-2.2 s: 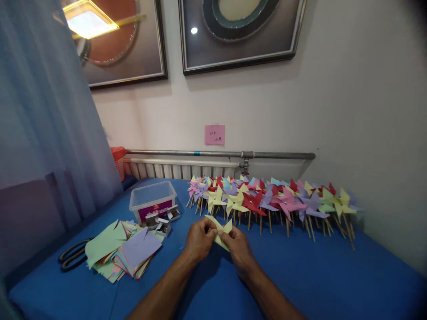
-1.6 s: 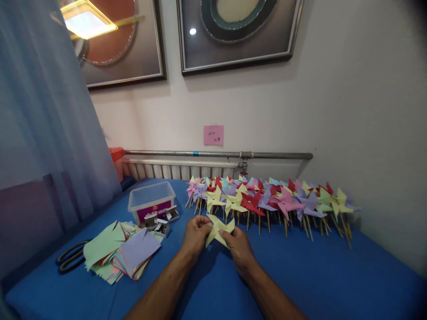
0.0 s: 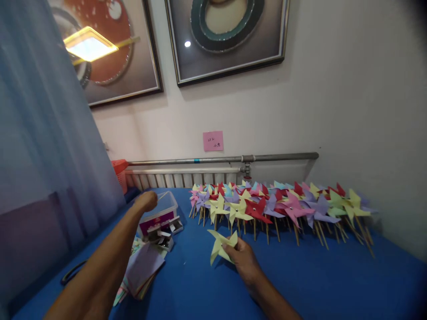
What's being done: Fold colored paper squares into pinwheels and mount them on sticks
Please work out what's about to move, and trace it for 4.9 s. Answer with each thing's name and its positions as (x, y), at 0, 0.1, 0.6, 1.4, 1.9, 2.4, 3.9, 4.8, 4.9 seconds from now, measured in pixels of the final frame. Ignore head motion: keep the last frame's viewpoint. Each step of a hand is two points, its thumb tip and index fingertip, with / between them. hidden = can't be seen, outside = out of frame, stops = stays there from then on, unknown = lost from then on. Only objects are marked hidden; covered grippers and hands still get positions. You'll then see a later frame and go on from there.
yellow paper pinwheel: (223, 244) (223, 244) (232, 234) stops
thin wooden stick: hidden (167, 192) (214, 234) (220, 245) stops
right hand: (220, 242)/(223, 242) (220, 241)/(224, 240) (230, 235)/(232, 232) (228, 236)/(230, 233) (228, 237)/(231, 235) (228, 237)/(232, 235) (228, 237)/(232, 236) (229, 237)/(233, 232) (229, 237)/(233, 232)

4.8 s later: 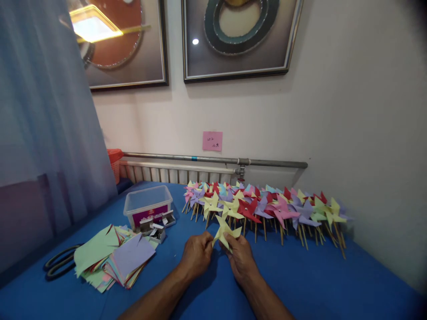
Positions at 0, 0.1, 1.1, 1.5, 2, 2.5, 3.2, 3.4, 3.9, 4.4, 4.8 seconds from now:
yellow paper pinwheel: (225, 231) (225, 231) (223, 232) (214, 222) (211, 217) (218, 214) (324, 222) (307, 216) (299, 215) stops
thin wooden stick: (213, 242) (213, 242) (212, 247) (207, 247) (208, 242) (218, 240) (321, 242) (306, 234) (298, 233) stops
left hand: (210, 242)/(214, 248) (210, 242)/(214, 248) (209, 248)/(209, 253) (212, 239)/(206, 242) (212, 234)/(208, 237) (209, 237)/(207, 240) (209, 250)/(211, 256) stops
right hand: (221, 232)/(225, 228) (222, 232)/(225, 228) (221, 230)/(224, 228) (228, 224)/(226, 227) (208, 242)/(209, 249) (214, 240)/(214, 247) (319, 244)/(314, 248) (307, 239)/(303, 242) (298, 237)/(294, 240) (300, 238)/(295, 240) (302, 241)/(298, 243)

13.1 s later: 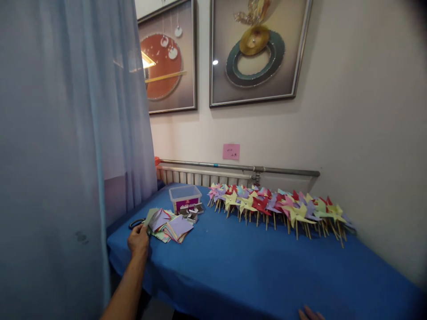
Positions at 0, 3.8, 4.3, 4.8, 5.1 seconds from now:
light green paper square: (153, 219) (200, 261) (203, 260) (203, 257) (236, 270)
left hand: (144, 225)/(144, 225) (197, 252)/(192, 256) (198, 251)/(193, 256) (200, 245)/(196, 251) (234, 289)/(240, 293)

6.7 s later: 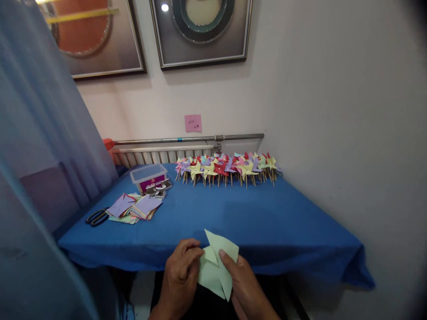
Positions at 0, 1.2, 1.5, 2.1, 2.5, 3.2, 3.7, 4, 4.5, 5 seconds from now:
light green paper square: (218, 264) (212, 259) (212, 259) (211, 258) (210, 258) (210, 258) (208, 264) (208, 263) stops
left hand: (194, 254)/(206, 252) (205, 254)/(203, 261) (208, 254)/(203, 262) (207, 250)/(203, 262) (208, 251)/(203, 259) (207, 253)/(203, 260) (206, 252)/(201, 259) (207, 254)/(202, 260) (206, 250)/(203, 258) (207, 250)/(203, 258)
right hand: (219, 247)/(209, 247) (210, 253)/(210, 247) (211, 254)/(210, 247) (211, 254)/(208, 248) (213, 250)/(209, 245) (219, 242)/(218, 244) (211, 250)/(212, 243) (208, 249)/(211, 247) (208, 246)/(212, 246) (205, 251)/(210, 246)

